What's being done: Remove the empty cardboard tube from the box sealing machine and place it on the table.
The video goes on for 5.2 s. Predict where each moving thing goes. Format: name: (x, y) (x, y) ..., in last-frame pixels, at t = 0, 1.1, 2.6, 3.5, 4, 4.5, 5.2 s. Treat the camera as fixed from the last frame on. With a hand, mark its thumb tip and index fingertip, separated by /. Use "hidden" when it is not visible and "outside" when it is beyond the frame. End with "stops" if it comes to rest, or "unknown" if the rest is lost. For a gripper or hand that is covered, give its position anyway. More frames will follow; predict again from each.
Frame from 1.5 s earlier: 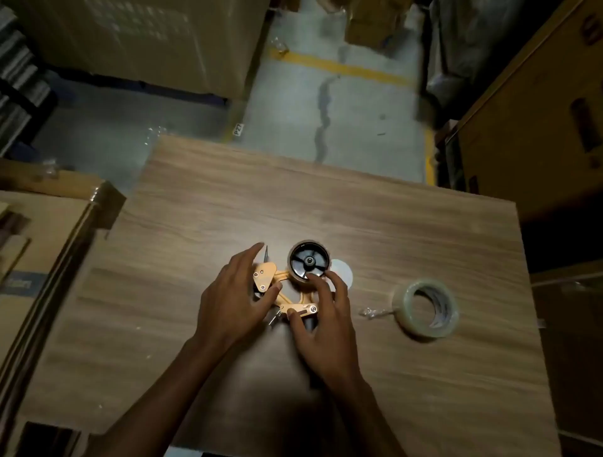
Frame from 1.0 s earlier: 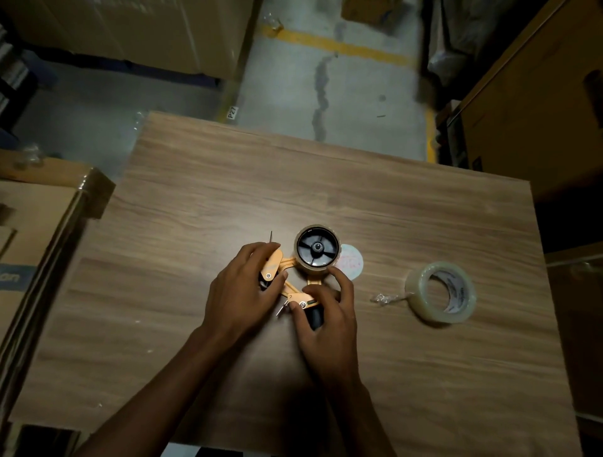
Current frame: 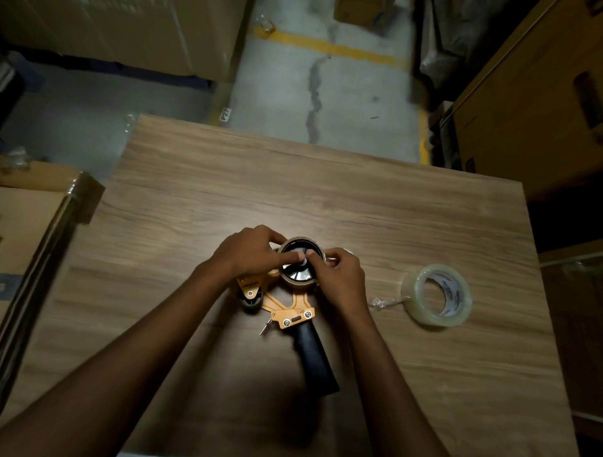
orange and black tape dispenser: (290, 306) (293, 302) (282, 304) (274, 303) (271, 305) (273, 306) (280, 302)
empty brown cardboard tube: (301, 261) (295, 259) (280, 256) (272, 254) (271, 254) (286, 248) (325, 225)
left hand: (308, 252)/(295, 249) (290, 256)/(287, 247) (277, 256)/(277, 241) (268, 250)/(269, 238) (265, 255)/(270, 239) (263, 259)/(255, 228) (257, 298)/(236, 253)
right hand: (310, 249)/(315, 259) (299, 256)/(312, 256) (283, 253)/(294, 247) (279, 244)/(290, 249) (278, 244)/(287, 250) (303, 238)/(308, 243) (343, 215)/(346, 222)

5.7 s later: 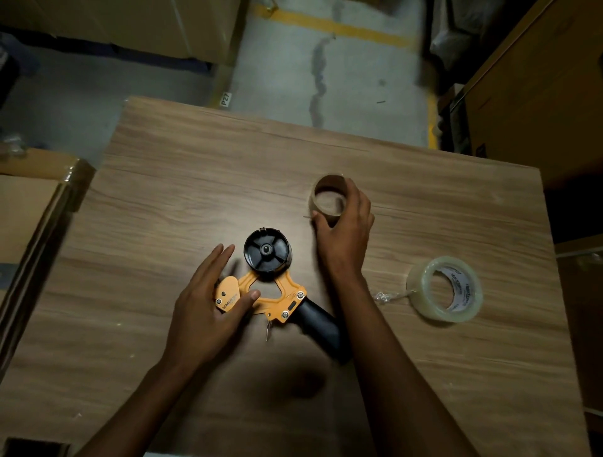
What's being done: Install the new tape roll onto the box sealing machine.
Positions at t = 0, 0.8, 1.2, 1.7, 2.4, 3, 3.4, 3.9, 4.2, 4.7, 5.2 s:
orange and black tape dispenser: (279, 296) (279, 296) (277, 319) (284, 327) (293, 330) (308, 341) (308, 342) (310, 354) (309, 347) (304, 355) (305, 357)
empty brown cardboard tube: (331, 198) (344, 187) stops
clear tape roll: (445, 289) (445, 289) (445, 289) (444, 290) (436, 285) (425, 288) (354, 283) (329, 287) (331, 283) (332, 291) (330, 292)
left hand: (256, 292)/(233, 243) (261, 289)/(228, 247) (264, 296)/(250, 245) (267, 304)/(254, 250) (285, 299)/(273, 251) (305, 298)/(291, 251) (296, 295)/(286, 255) (309, 285)/(308, 265) (311, 285)/(308, 258) (311, 293)/(314, 262) (308, 294)/(313, 262)
right hand: (316, 216)/(348, 183) (301, 255)/(334, 218) (296, 291)/(333, 259) (411, 313)/(470, 292) (411, 309)/(461, 257) (407, 321)/(452, 259) (346, 333)/(361, 247) (316, 339)/(323, 252) (353, 280)/(349, 249) (357, 293)/(357, 262) (365, 287)/(356, 263)

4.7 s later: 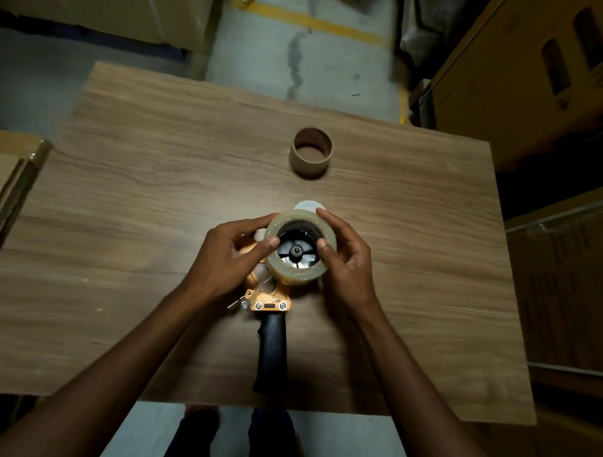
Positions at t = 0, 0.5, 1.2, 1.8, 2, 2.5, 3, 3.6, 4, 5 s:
orange and black tape dispenser: (269, 296) (271, 298) (274, 300) (275, 301) (274, 301) (274, 300) (274, 298) (276, 300) (277, 301) (282, 264)
clear tape roll: (299, 245) (297, 247) (296, 247) (296, 247) (295, 249) (296, 250) (297, 250) (296, 253) (297, 256) (306, 226)
left hand: (275, 237)/(279, 212) (273, 238)/(278, 212) (269, 237)/(277, 204) (264, 234)/(273, 207) (263, 239)/(272, 209) (273, 245)/(280, 209) (277, 267)/(282, 211) (281, 272)/(284, 219) (284, 273)/(287, 217) (288, 236)/(291, 186)
right hand: (320, 241)/(320, 213) (328, 236)/(320, 215) (326, 231)/(317, 213) (325, 228)/(310, 214) (325, 231)/(311, 216) (321, 232)/(309, 215) (310, 274)/(315, 222) (308, 277)/(313, 228) (304, 277)/(311, 228) (315, 248)/(326, 208)

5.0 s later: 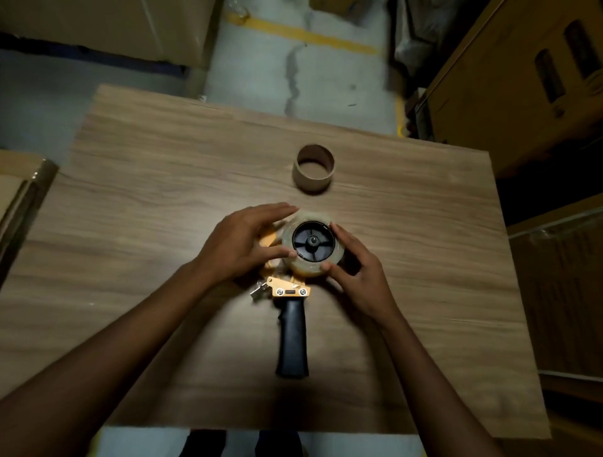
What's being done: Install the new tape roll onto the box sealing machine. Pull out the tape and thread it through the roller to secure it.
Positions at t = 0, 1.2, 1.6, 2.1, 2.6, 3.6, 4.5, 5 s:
orange and black tape dispenser: (290, 282) (289, 281) (290, 281) (286, 284) (283, 282) (265, 278) (262, 267) (280, 279)
left hand: (296, 255)/(297, 204) (263, 279)/(261, 286) (260, 281)/(254, 289) (259, 280)/(249, 288) (230, 273)/(223, 279) (191, 283)/(186, 288) (190, 280)/(188, 287) (188, 269)/(189, 273)
right hand: (323, 265)/(332, 225) (310, 253)/(324, 215) (308, 268)/(331, 225) (278, 288)/(308, 227) (273, 286)/(310, 226) (228, 283)/(253, 215) (249, 260)/(255, 226) (269, 310)/(296, 268)

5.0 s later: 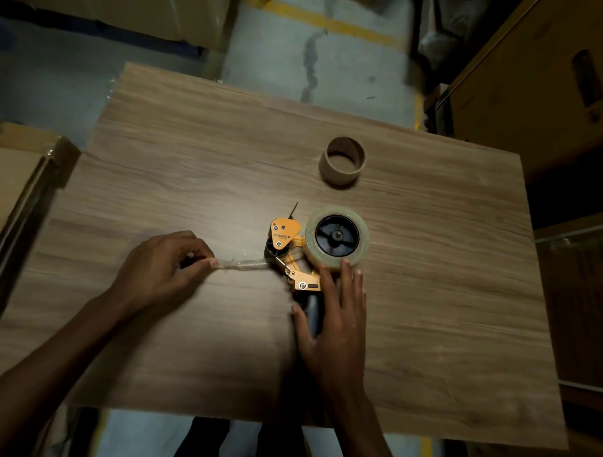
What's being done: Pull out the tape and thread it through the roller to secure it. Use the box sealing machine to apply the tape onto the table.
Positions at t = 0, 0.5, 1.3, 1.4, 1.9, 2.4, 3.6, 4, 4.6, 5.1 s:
orange and black tape dispenser: (306, 274) (308, 274) (304, 269) (303, 269) (305, 264) (308, 268) (293, 346) (316, 362) (373, 433) (369, 436)
clear tape roll: (336, 238) (336, 238) (336, 236) (335, 238) (336, 234) (339, 233) (324, 295) (345, 307) (407, 383) (402, 384)
left hand: (214, 259)/(213, 262) (229, 254)/(230, 239) (248, 269)/(247, 264) (247, 268)/(248, 260) (249, 268)/(249, 260) (242, 263)/(243, 258) (218, 337)/(245, 296) (247, 356)/(252, 296) (263, 394)/(272, 320) (292, 441)/(310, 368)
right hand: (294, 305)/(323, 263) (295, 310)/(298, 315) (285, 306)/(281, 301) (281, 310)/(276, 297) (280, 303)/(285, 296) (286, 293)/(299, 317) (287, 382)/(301, 398) (310, 397)/(322, 413) outside outside

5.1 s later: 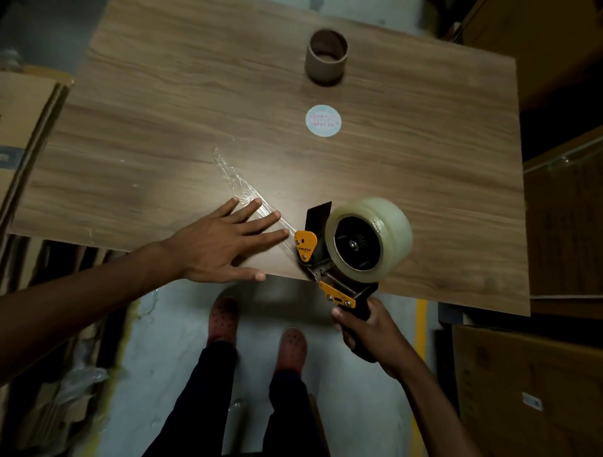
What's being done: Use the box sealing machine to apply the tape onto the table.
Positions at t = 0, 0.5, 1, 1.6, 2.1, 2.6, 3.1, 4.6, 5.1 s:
orange and black tape dispenser: (336, 283) (383, 338) (387, 356) (397, 362) (409, 379) (408, 379) (377, 361) (378, 204) (374, 188)
clear tape roll: (367, 240) (412, 298) (410, 313) (426, 316) (438, 334) (438, 333) (388, 316) (416, 178) (404, 168)
left hand: (266, 274)/(285, 227) (285, 306)/(308, 255) (307, 332)/(329, 271) (312, 345)/(332, 274) (307, 349)/(330, 276) (304, 352)/(328, 277) (305, 353)/(326, 272) (312, 230)/(299, 170) (313, 228)/(299, 168)
right hand: (333, 310)/(340, 322) (378, 371)/(390, 377) (386, 382)/(400, 393) (392, 391)/(411, 406) (394, 443)/(419, 436) (395, 418)/(420, 434) (376, 391)/(383, 398) (376, 217)/(357, 238) (355, 211)/(354, 226)

